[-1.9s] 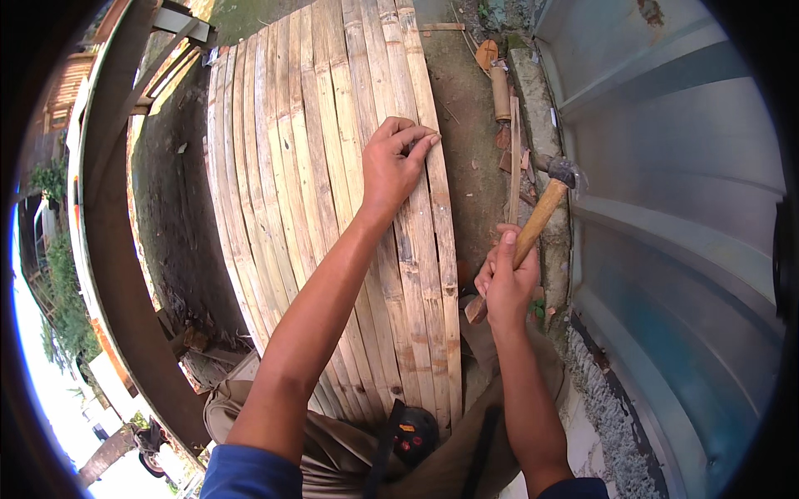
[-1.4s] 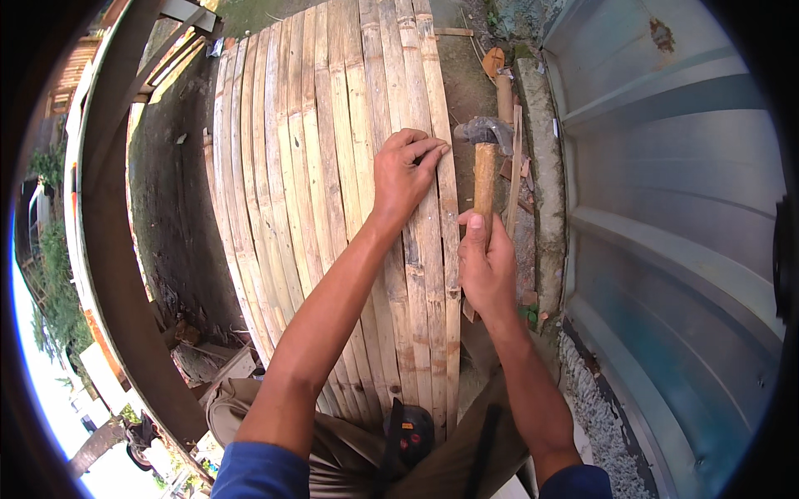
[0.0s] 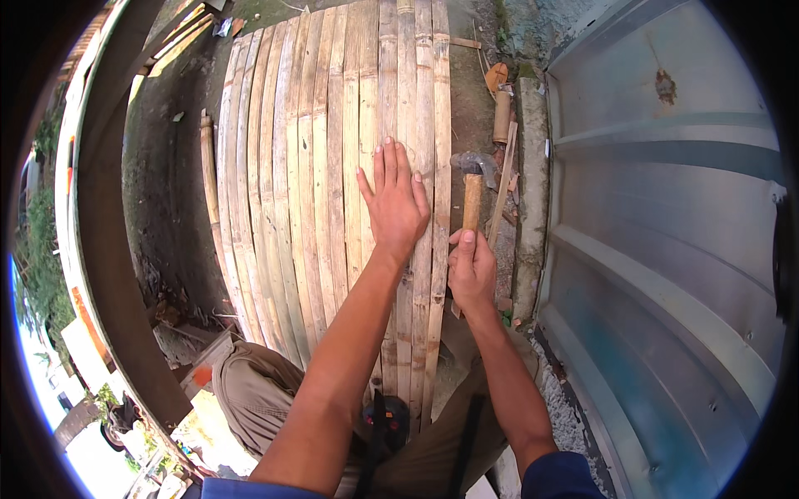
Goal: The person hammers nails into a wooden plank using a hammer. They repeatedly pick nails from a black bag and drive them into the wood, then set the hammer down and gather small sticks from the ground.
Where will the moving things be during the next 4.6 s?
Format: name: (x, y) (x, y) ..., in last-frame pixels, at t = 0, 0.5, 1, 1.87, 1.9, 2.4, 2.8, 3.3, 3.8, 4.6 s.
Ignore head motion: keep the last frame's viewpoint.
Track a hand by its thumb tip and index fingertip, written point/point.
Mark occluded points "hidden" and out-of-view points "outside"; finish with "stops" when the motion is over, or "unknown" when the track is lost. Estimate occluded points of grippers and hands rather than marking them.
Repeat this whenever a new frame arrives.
claw hammer with wooden handle: (472, 210) (517, 214) (471, 208) (510, 246) (475, 215) (521, 186) (495, 211) (485, 185) (495, 211) (359, 389)
right hand: (468, 233)/(454, 239) (500, 237)/(475, 248) (468, 233)/(462, 247) (478, 243)/(466, 251) (472, 238)/(467, 247) (502, 233)/(490, 241) (482, 256)/(476, 265) (494, 218)/(486, 242) (493, 248)/(494, 267) (348, 427)/(333, 418)

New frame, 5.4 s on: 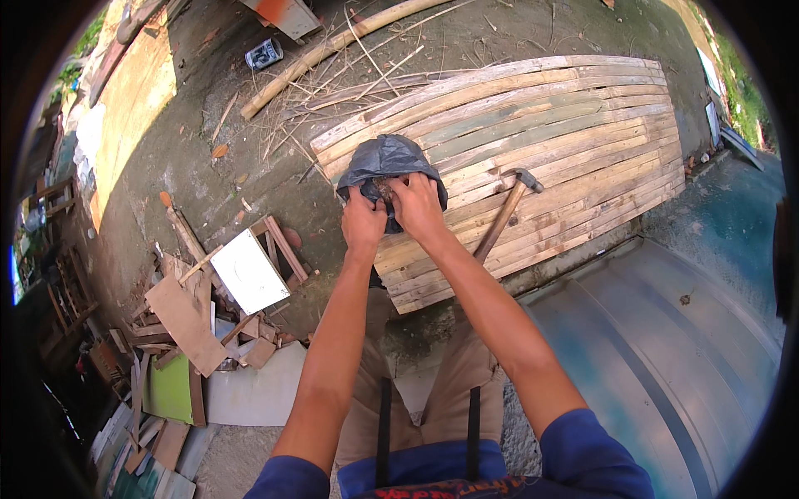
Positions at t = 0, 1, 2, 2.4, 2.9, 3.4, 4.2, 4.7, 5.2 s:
claw hammer with wooden handle: (504, 212) (504, 212) (536, 205) (604, 268) (566, 265) (585, 267) (586, 250) (635, 233) (650, 223)
small metal nail: hidden (451, 217) (578, 163) (627, 186) (632, 209) (651, 198) (650, 192) (647, 195) (647, 199)
left hand: (379, 203)/(360, 192) (449, 221)/(446, 207) (574, 165)/(578, 153) (624, 188)/(628, 178) (631, 209)/(631, 202) (651, 196)/(651, 191) stops
right hand: (395, 196)/(390, 184) (458, 210)/(452, 209) (535, 218)/(533, 220) (601, 259)/(592, 258) (564, 257)/(559, 255) (582, 261)/(578, 256) (584, 244)/(580, 240) (633, 230)/(625, 223) (649, 218)/(640, 213)

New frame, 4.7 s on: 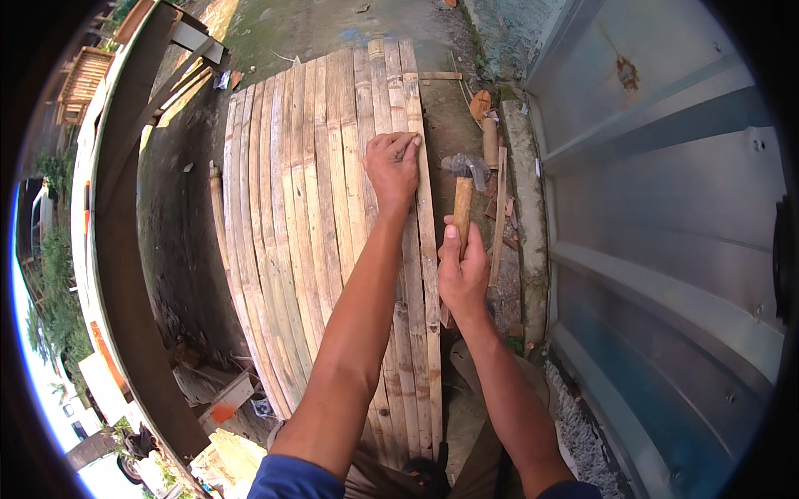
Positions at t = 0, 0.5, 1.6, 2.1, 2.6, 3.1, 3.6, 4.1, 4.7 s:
claw hammer with wooden handle: (462, 215) (451, 165) (483, 157) (476, 158) (464, 160) (501, 136) (526, 148) (454, 174) (526, 161)
right hand: (449, 229)/(446, 225) (437, 173)/(437, 177) (468, 159)/(467, 156) (458, 181)/(461, 173) (462, 177)/(462, 181) (487, 162)/(471, 177) (493, 171)/(481, 181) (475, 188)/(474, 203) (473, 185)/(468, 200)

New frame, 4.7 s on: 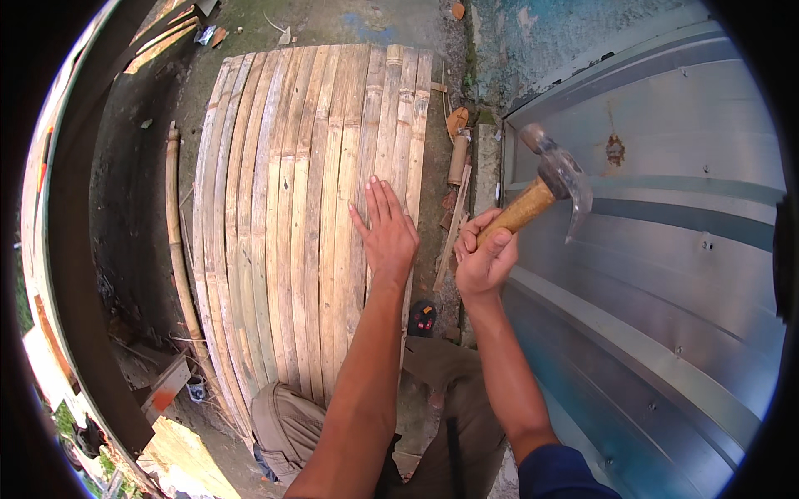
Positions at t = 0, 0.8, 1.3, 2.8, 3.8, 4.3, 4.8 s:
claw hammer with wooden handle: (524, 210) (453, 175) (320, 281) (298, 342) stops
left hand: (404, 212)/(384, 181) (415, 203)/(396, 172) (269, 336)/(271, 331) (295, 443)/(287, 432) (282, 438)/(278, 432) (277, 437)/(275, 432) (274, 438)/(273, 432)
right hand: (476, 219)/(460, 225) (451, 188)/(458, 200) (335, 312)/(339, 281) (306, 439)/(297, 434) (296, 440)/(288, 436) stops

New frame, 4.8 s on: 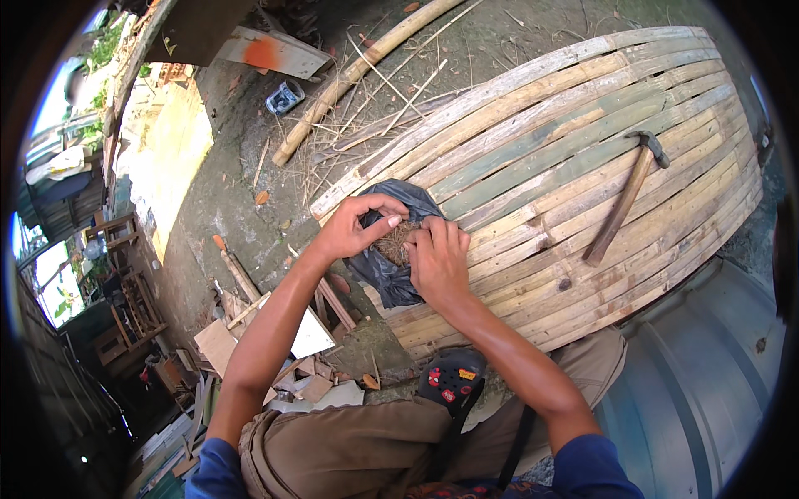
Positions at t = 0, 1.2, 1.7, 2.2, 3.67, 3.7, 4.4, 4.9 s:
claw hammer with wooden handle: (627, 195) (627, 195) (637, 187) (702, 251) (702, 291) (706, 291) (753, 230) (756, 235)
small metal nail: (403, 218) (427, 183) (668, 123) (702, 187) (740, 193) (741, 194) (743, 200) (742, 202)
left hand: (397, 222)/(403, 214) (423, 181)/(423, 179) (664, 126)/(666, 110) (703, 184)/(701, 181) (741, 191)/(739, 186) (742, 194)/(740, 188) (742, 200)/(742, 197) (741, 200)/(742, 197)
right hand: (409, 246)/(413, 239) (560, 205)/(602, 187) (611, 228)/(623, 227) (674, 258)/(662, 265) (689, 274)/(679, 266) (692, 275)/(682, 268) (740, 233)/(728, 236) (742, 237)/(732, 240)

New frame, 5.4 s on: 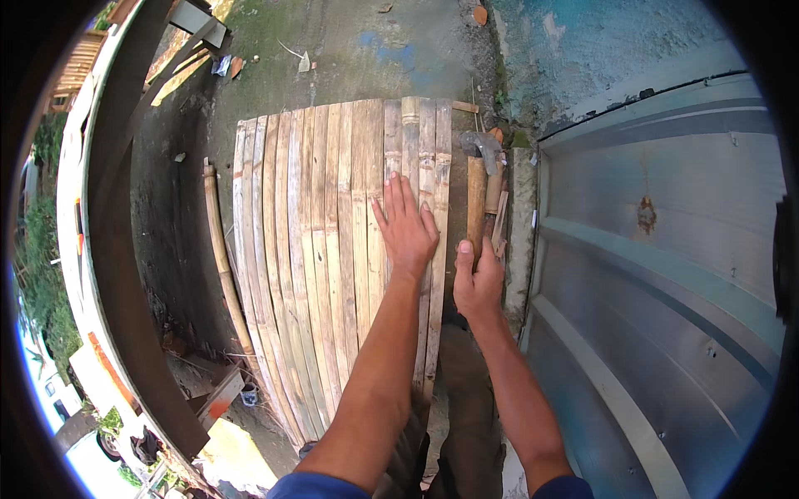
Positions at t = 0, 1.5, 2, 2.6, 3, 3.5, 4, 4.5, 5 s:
claw hammer with wooden handle: (476, 206) (450, 220) (469, 210) (461, 157) (493, 142) (480, 149) (480, 148) (478, 156) (521, 166)
left hand: (425, 206)/(403, 177) (423, 221)/(406, 187) (426, 218)/(408, 184) (443, 216)/(406, 185) unknown
right hand: (463, 241)/(462, 248) (458, 244)/(467, 253) (484, 239)/(490, 234) (472, 179)/(475, 196) (515, 151)/(486, 171) (501, 159)/(474, 183) (510, 162)/(481, 184) (501, 173)/(473, 193) (501, 174)/(466, 191)

